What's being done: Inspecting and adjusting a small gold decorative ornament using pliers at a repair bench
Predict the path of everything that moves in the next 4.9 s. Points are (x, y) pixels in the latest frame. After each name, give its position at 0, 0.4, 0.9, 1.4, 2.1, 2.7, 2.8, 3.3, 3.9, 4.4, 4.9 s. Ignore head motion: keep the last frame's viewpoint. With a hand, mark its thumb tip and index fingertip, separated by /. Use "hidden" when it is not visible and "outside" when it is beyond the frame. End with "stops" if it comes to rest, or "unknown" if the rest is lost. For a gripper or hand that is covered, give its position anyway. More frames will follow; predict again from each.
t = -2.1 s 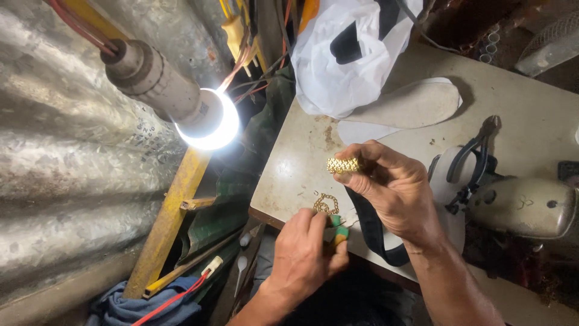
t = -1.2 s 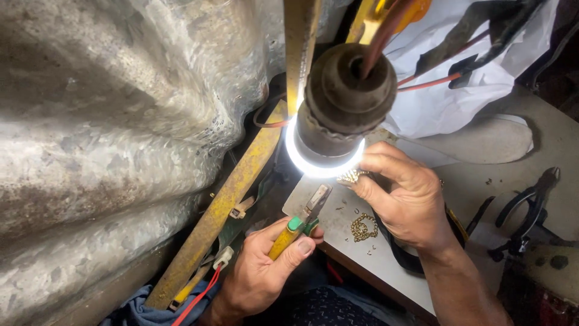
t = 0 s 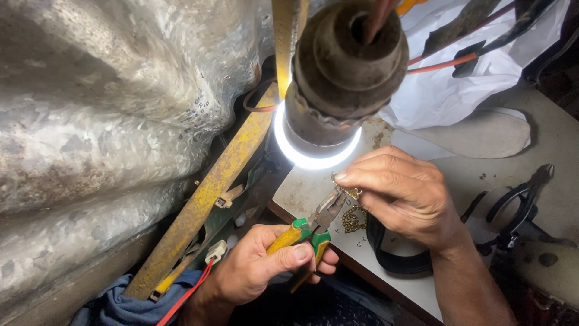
gold chain ornament on black strap: (349, 188) (350, 193) (351, 197) (353, 191) (355, 194) (361, 157) (360, 155) (351, 173) (349, 187) stops
pliers with yellow and green handles: (310, 232) (311, 235) (314, 235) (317, 231) (319, 231) (305, 217) (294, 213) (287, 190) (294, 168) stops
left hand: (309, 251)/(313, 270) (310, 254)/(328, 258) (315, 257)/(331, 252) (316, 252)/(333, 251) (323, 247)/(328, 264) (316, 232)/(308, 238) (306, 227)/(298, 216) (310, 213)/(317, 201) (328, 187)/(328, 185) stops
right hand: (357, 182)/(340, 180) (357, 185)/(344, 183) (362, 188)/(346, 187) (358, 187)/(349, 182) (361, 187)/(349, 185) (358, 170)/(361, 146) (355, 172)/(359, 146) (352, 188)/(349, 164) (349, 205)/(351, 178) (348, 206)/(349, 190) (345, 206)/(345, 184)

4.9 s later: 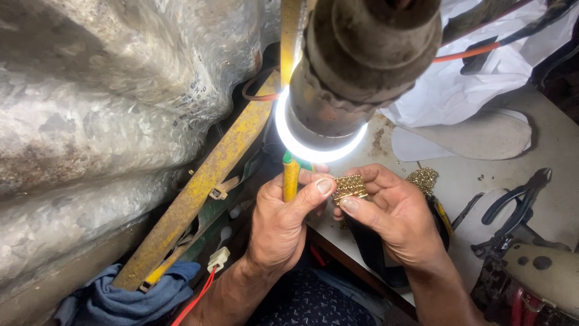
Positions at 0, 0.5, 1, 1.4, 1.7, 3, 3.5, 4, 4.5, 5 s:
gold chain ornament on black strap: (349, 187) (353, 189) (356, 188) (358, 190) (361, 191) (372, 231) (377, 282) (370, 316) (367, 319) (363, 314)
pliers with yellow and green handles: (294, 163) (298, 165) (300, 166) (302, 167) (303, 167) (321, 190) (320, 205) stops
left hand: (327, 185)/(327, 182) (331, 186)/(329, 185) (335, 184)/(335, 191) (334, 187)/(333, 194) (337, 190)/(339, 193) (327, 207)/(319, 197) (364, 299)/(366, 300) outside outside outside
right hand: (345, 205)/(346, 182) (349, 204)/(347, 195) (351, 203)/(348, 190) (355, 203)/(354, 190) (355, 204)/(355, 190) (371, 244)/(370, 238) (367, 286)/(363, 280) (369, 324)/(360, 319) (368, 319)/(365, 310) (360, 319)/(356, 301)

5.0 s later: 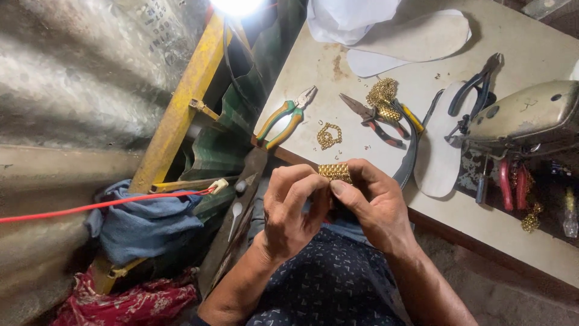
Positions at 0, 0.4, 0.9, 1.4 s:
gold chain ornament on black strap: (334, 172) (342, 183) (342, 194) (343, 208)
left hand: (332, 183)/(328, 180) (334, 194)/(324, 162) (329, 198)/(318, 166) (332, 210)/(323, 181)
right hand: (336, 184)/(332, 173) (335, 192)/(333, 179) (344, 200)/(344, 182) (344, 211)/(350, 195)

